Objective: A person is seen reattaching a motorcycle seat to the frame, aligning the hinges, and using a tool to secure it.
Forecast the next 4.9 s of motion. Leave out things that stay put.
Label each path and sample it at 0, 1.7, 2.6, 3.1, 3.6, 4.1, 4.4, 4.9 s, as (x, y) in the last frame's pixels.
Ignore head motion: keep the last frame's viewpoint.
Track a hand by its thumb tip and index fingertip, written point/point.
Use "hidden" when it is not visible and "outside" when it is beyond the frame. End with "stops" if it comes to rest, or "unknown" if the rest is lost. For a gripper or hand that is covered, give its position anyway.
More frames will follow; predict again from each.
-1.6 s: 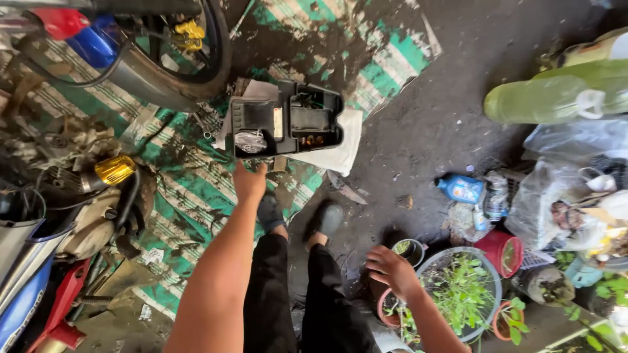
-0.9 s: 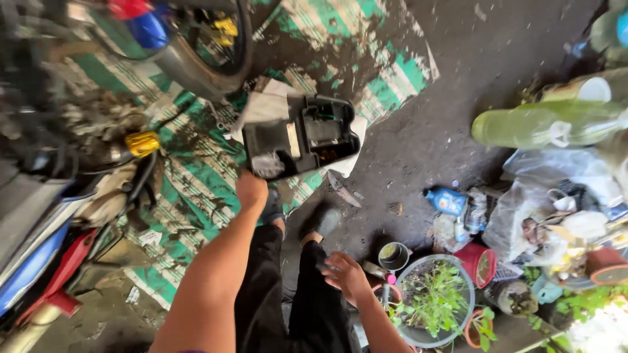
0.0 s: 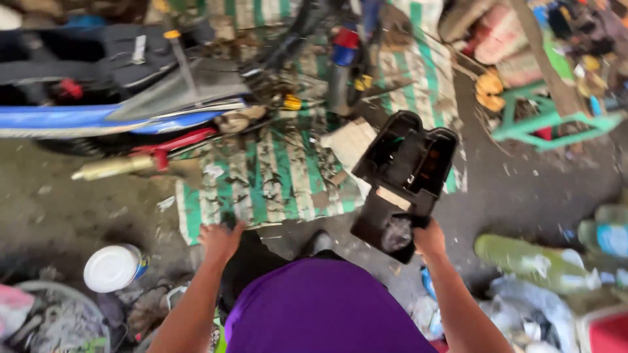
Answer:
black plastic under-seat storage box: (404, 184) outside outside outside outside outside outside outside
left hand: (245, 222)/(223, 230) outside outside outside outside outside outside outside
right hand: (414, 230)/(418, 224) outside outside outside outside outside outside/(30, 14) outside/(30, 12)

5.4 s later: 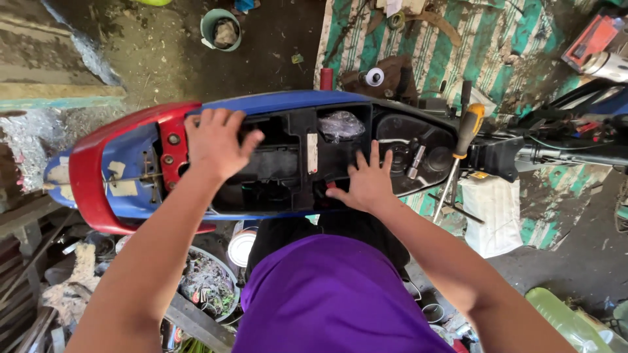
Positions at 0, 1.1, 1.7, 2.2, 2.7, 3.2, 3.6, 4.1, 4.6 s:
left hand: (257, 133)/(237, 114) (239, 105)/(225, 111) (231, 126)/(230, 115) (268, 212)/(261, 202) (243, 247)/(238, 239) (158, 192)/(118, 178) (230, 210)/(229, 193) (228, 204)/(226, 195) (225, 207)/(222, 203)
right hand: (330, 191)/(353, 164) (325, 142)/(352, 101) (372, 197)/(373, 192) (359, 244)/(360, 235) (329, 222)/(326, 209) (256, 209)/(246, 182) (250, 210)/(242, 185) (249, 217)/(247, 177) (259, 192)/(261, 156)

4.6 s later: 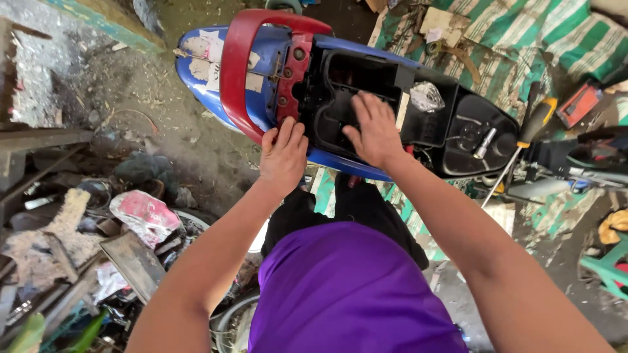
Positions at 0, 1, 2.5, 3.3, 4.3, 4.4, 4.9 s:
black plastic under-seat storage box: (383, 98) (393, 93) (385, 95) (390, 93) (372, 110) (368, 114) (372, 103)
left hand: (305, 138)/(302, 134) (320, 91)/(319, 74) (318, 80)/(325, 16) (322, 127)/(320, 113) (356, 114)/(354, 83) (354, 116)/(354, 85) (361, 111)/(357, 81)
right hand: (338, 132)/(348, 97) (351, 115)/(364, 77) (328, 123)/(349, 74) (352, 115)/(349, 88) (364, 111)/(383, 80) (362, 116)/(380, 84) (373, 123)/(400, 85)

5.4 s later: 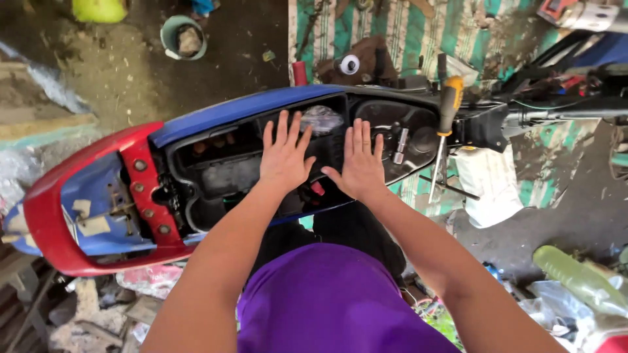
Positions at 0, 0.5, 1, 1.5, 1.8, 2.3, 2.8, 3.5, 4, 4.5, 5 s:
black plastic under-seat storage box: (261, 165) (255, 171) (264, 151) stops
yellow and black screwdriver: (444, 131) (444, 131) (444, 131) (444, 131) (444, 131) (444, 131) (436, 128) (406, 234) (415, 297) (492, 326) (513, 278)
black T-handle socket wrench: (444, 147) (444, 147) (444, 147) (444, 147) (444, 147) (444, 147) (445, 147) (430, 239) (438, 319) (506, 345) (529, 285)
chrome socket: (400, 145) (400, 145) (400, 145) (402, 136) (422, 188) (504, 191) hidden hidden (435, 338) hidden hidden
left hand: (316, 157)/(309, 127) (315, 179)/(311, 152) (286, 272)/(288, 258) (320, 229)/(320, 217) (326, 193)/(322, 177) (371, 226)/(372, 213) (449, 112)/(430, 102) (418, 224)/(420, 213) (419, 263)/(411, 252) (308, 276)/(289, 273) (471, 273)/(458, 264)
right hand: (323, 171)/(352, 132) (338, 227)/(338, 207) (400, 193)/(414, 175) (397, 162)/(397, 138) (417, 205)/(423, 172) (486, 187)/(487, 189) (443, 175)/(453, 166) (426, 263)/(435, 260) outside outside (529, 313)/(526, 314)

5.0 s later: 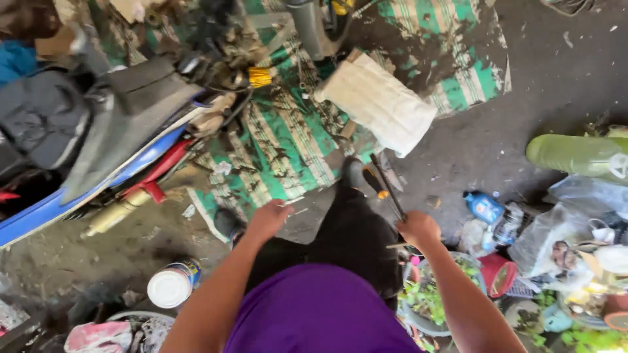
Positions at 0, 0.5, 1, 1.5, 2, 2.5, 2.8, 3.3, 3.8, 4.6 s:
yellow and black screwdriver: (381, 192) (380, 109) (366, 102) (362, 105) stops
black T-handle socket wrench: (391, 192) (385, 103) (376, 95) (379, 85) (371, 111) stops
chrome socket: hidden hidden hidden (392, 119) (382, 135) stops
left hand: (286, 213)/(283, 209) (359, 206)/(353, 207) (348, 201)/(341, 204) (360, 189)/(353, 194) (338, 157)/(347, 158) (320, 127)/(332, 130) (281, 162)/(301, 142) (257, 182)/(263, 174) (424, 212)/(433, 194) (433, 167)/(430, 150)
right hand: (402, 225)/(408, 228) (400, 128)/(404, 128) (396, 113)/(395, 110) (398, 113)/(399, 100) (359, 139)/(354, 138) (358, 152)/(344, 133) (330, 116)/(327, 124) (329, 216)/(318, 187) (431, 182)/(426, 179) (575, 239)/(567, 230)

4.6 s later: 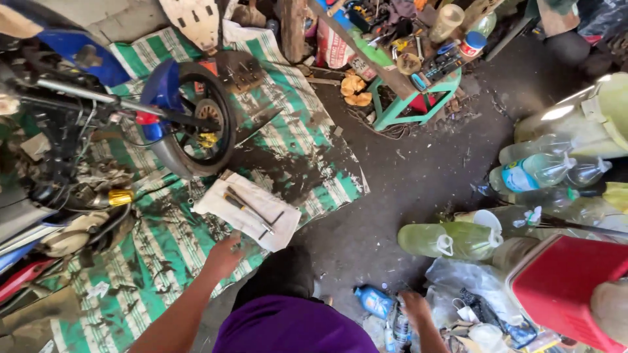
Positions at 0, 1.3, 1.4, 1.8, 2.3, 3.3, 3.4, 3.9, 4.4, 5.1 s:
black motorcycle seat with cream underside: (194, 22) (194, 22) (194, 22) (194, 22) (187, 1) outside (235, 2) (278, 24) (256, 81) (262, 116)
left hand: (239, 252)/(239, 237) (208, 155)/(209, 167) (194, 157)/(201, 170) (191, 127)/(202, 134) (191, 140)/(203, 148) (187, 132)/(198, 137) (194, 138)/(204, 142) (236, 162)/(248, 173) (271, 196)/(279, 201) (281, 276)/(286, 279)
right hand: (401, 301)/(398, 293) (326, 83)/(334, 82) (305, 67)/(314, 61) outside outside outside outside outside (251, 68)/(254, 60) (247, 111)/(248, 109)

